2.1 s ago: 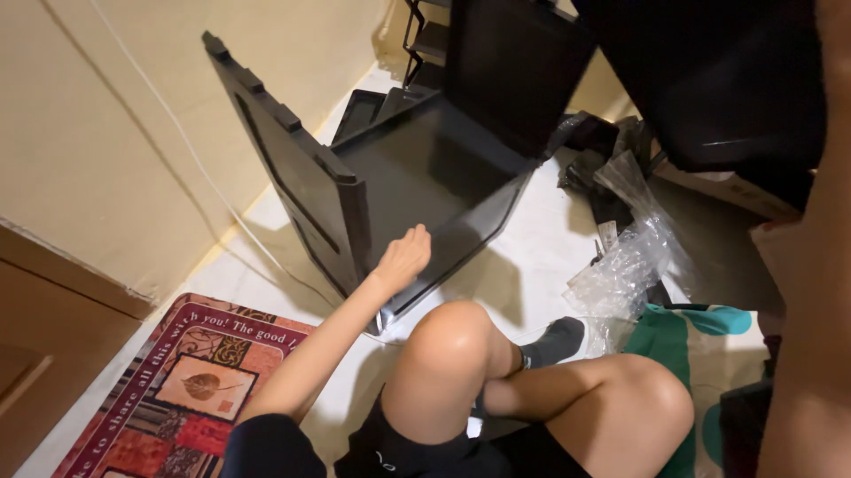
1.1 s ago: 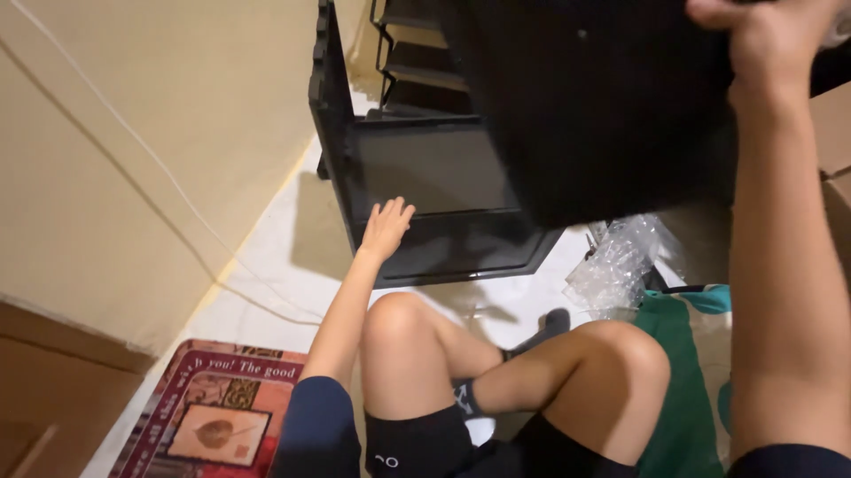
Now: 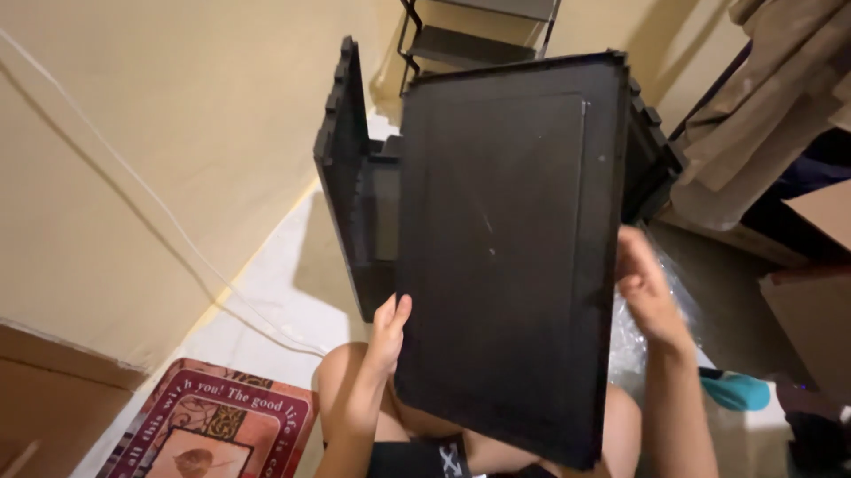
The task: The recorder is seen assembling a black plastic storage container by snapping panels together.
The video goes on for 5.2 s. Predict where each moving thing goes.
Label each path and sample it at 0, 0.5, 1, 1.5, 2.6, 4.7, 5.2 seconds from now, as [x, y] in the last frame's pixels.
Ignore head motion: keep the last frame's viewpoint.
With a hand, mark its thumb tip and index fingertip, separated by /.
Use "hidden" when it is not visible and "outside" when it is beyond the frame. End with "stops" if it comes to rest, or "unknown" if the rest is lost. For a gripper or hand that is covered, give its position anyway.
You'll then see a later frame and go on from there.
black plastic container body with side walls: [372, 199] [372, 199] [372, 199] [372, 199] [372, 199] [452, 246] [450, 246]
black rectangular plastic panel: [508, 252] [481, 234] [491, 199] [497, 206] [527, 159] hidden hidden
left hand: [407, 295]/[424, 285] [450, 275]/[454, 298] [441, 289]/[432, 318] [433, 297]/[425, 331] [347, 290]/[343, 286] [311, 149]/[321, 165] [317, 151]/[327, 151]
right hand: [620, 268]/[601, 232] [563, 132]/[573, 155] [494, 58]/[512, 98] [493, 77]/[510, 111] [602, 68]/[600, 90] unknown

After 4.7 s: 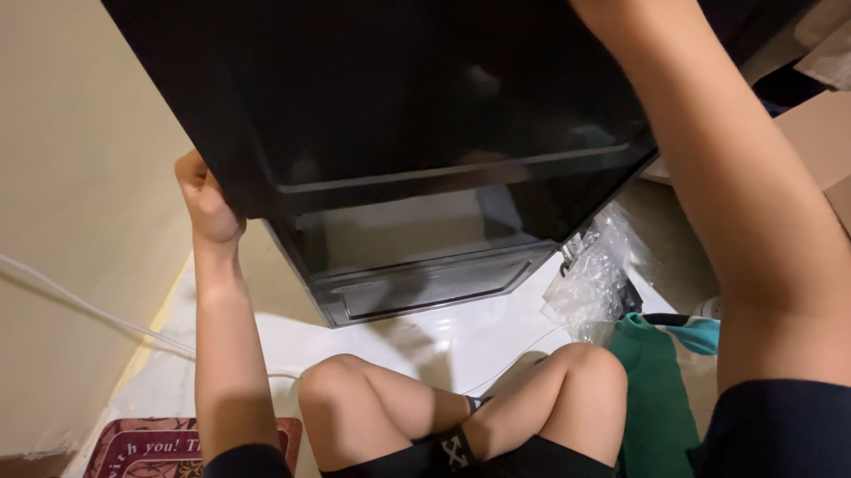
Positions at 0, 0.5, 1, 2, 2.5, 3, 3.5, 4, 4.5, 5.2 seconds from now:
black plastic container body with side walls: [419, 246] [416, 246] [414, 264] [404, 267] [412, 262] [417, 257] [421, 257] [450, 222] [450, 222] [485, 208]
black rectangular plastic panel: hidden hidden hidden [464, 158] [465, 183] [473, 190] [469, 190] [456, 198] [463, 192] [487, 186]
left hand: [224, 155]/[242, 173] [232, 156]/[246, 154] [231, 161]/[251, 159] [230, 134]/[253, 130] [246, 125]/[264, 138] [256, 122]/[272, 148] [291, 144]/[280, 152] [417, 159]/[391, 98] [547, 159]/[514, 133] [549, 156]/[511, 129]

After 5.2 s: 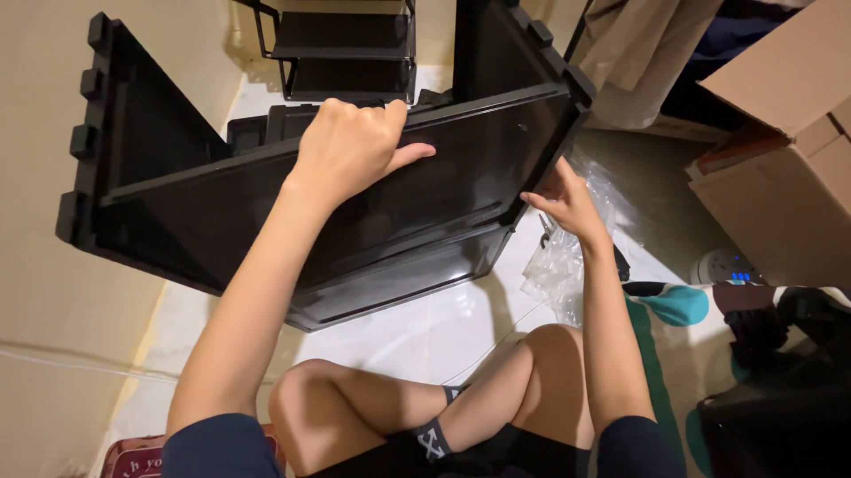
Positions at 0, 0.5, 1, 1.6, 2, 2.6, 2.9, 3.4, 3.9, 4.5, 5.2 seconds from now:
black plastic container body with side walls: [379, 219] [379, 218] [384, 213] [382, 208] [360, 225] stops
black rectangular plastic panel: [366, 199] [363, 198] [363, 193] [362, 187] [359, 202] [332, 209] [328, 213] [326, 210] [327, 210] [347, 213] [348, 206]
left hand: [431, 155]/[380, 131] [416, 152]/[360, 133] [406, 147]/[342, 135] [404, 150]/[339, 135] [406, 157]/[344, 138] [414, 169]/[364, 145] [416, 171]/[369, 146] [420, 175]/[375, 149] [432, 170]/[382, 151] [380, 103]/[346, 125] [358, 111]/[350, 144]
right hand: [524, 195]/[537, 145] [524, 195]/[534, 154] [527, 195]/[536, 158] [530, 195]/[536, 156] [585, 128]/[637, 71] [483, 108]/[509, 115] [482, 102]/[499, 111] [487, 103]/[494, 109] [496, 101]/[500, 119] [503, 100]/[499, 104] [400, 93]/[439, 108]

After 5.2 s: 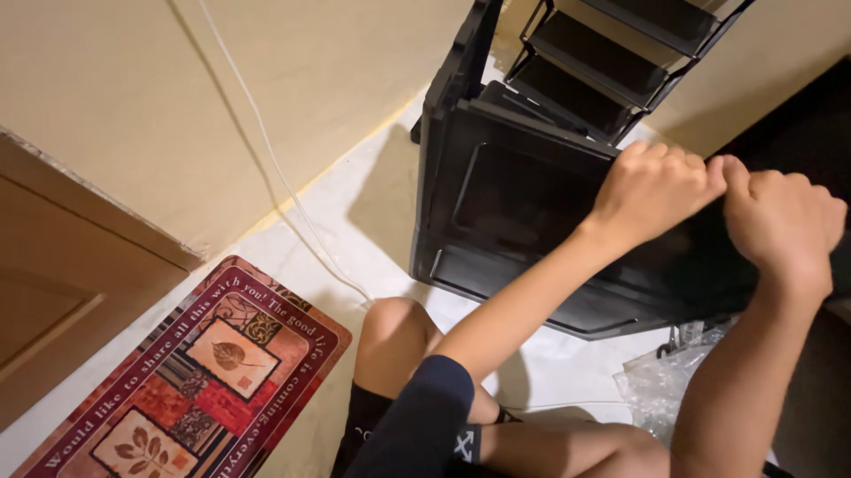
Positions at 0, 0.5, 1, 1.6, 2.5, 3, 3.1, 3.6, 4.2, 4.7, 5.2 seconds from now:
left hand: [718, 163]/[673, 182] [631, 130]/[590, 156] [614, 146]/[580, 162] [612, 148]/[574, 163] [614, 156]/[574, 174] outside outside outside outside/[847, 130] [579, 9]/[553, 58] [566, 68]/[538, 91]
right hand: [731, 164]/[746, 197] [730, 179]/[749, 219] [724, 183]/[734, 219] outside outside outside outside outside outside [620, 57]/[621, 99] [580, 78]/[595, 115]

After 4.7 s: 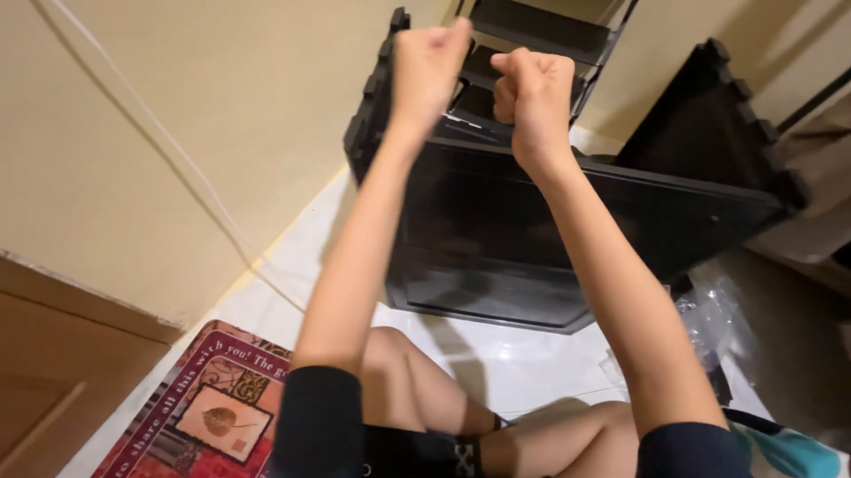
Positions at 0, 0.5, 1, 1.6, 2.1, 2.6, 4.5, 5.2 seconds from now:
black plastic container body with side walls: [525, 232] [525, 232] [525, 232] [501, 220] [500, 212] [502, 212] [530, 224] [491, 192]
black rectangular plastic panel: [552, 219] [552, 219] [552, 219] [522, 209] [513, 203] [517, 207] [551, 240] [503, 224]
left hand: [461, 23]/[451, 69] [467, 76]/[448, 101] [465, 59]/[447, 94] [346, 115]/[379, 101] [351, 113]/[385, 115] [357, 118]/[387, 104] [351, 211]/[378, 171] [344, 202]/[359, 187]
right hand: [503, 58]/[513, 93] [476, 82]/[496, 111] [473, 84]/[486, 114] [419, 165]/[442, 145] [415, 170]/[445, 153] [415, 171]/[445, 155] [742, 255]/[714, 264] [696, 256]/[684, 252]

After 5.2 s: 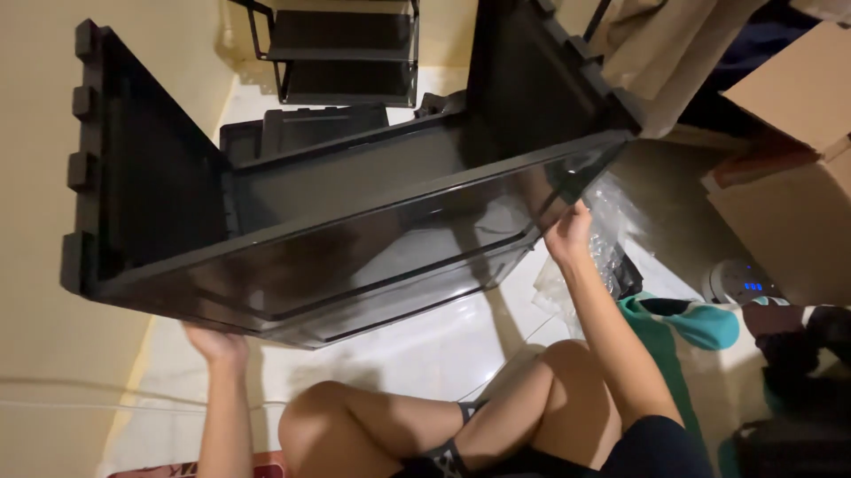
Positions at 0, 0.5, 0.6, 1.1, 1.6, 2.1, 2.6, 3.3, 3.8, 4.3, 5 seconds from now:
black plastic container body with side walls: [359, 199] [353, 196] [355, 195] [343, 199] [415, 204] [399, 198] [386, 211] [398, 226] [399, 225] [376, 217] [377, 222]
black rectangular plastic panel: [379, 246] [353, 243] [354, 245] [313, 242] [391, 226] [369, 229] [358, 210] [351, 182] [349, 174] [276, 189] [330, 195]
left hand: [177, 301]/[191, 271] [172, 289]/[190, 265] [172, 291]/[189, 266] [315, 306]/[290, 312] [510, 165]/[465, 148] [563, 169]/[523, 121] [594, 153]/[570, 120] [509, 67]/[472, 54] [503, 66]/[466, 61] unknown
right hand: [577, 190]/[565, 191] [570, 182]/[571, 201] [571, 185]/[570, 203] [510, 252]/[518, 218] [521, 236]/[523, 213] [516, 238]/[517, 215] [501, 251]/[513, 218] [476, 240]/[493, 203] [473, 241]/[491, 206] [456, 259]/[476, 223] [472, 250]/[491, 221]

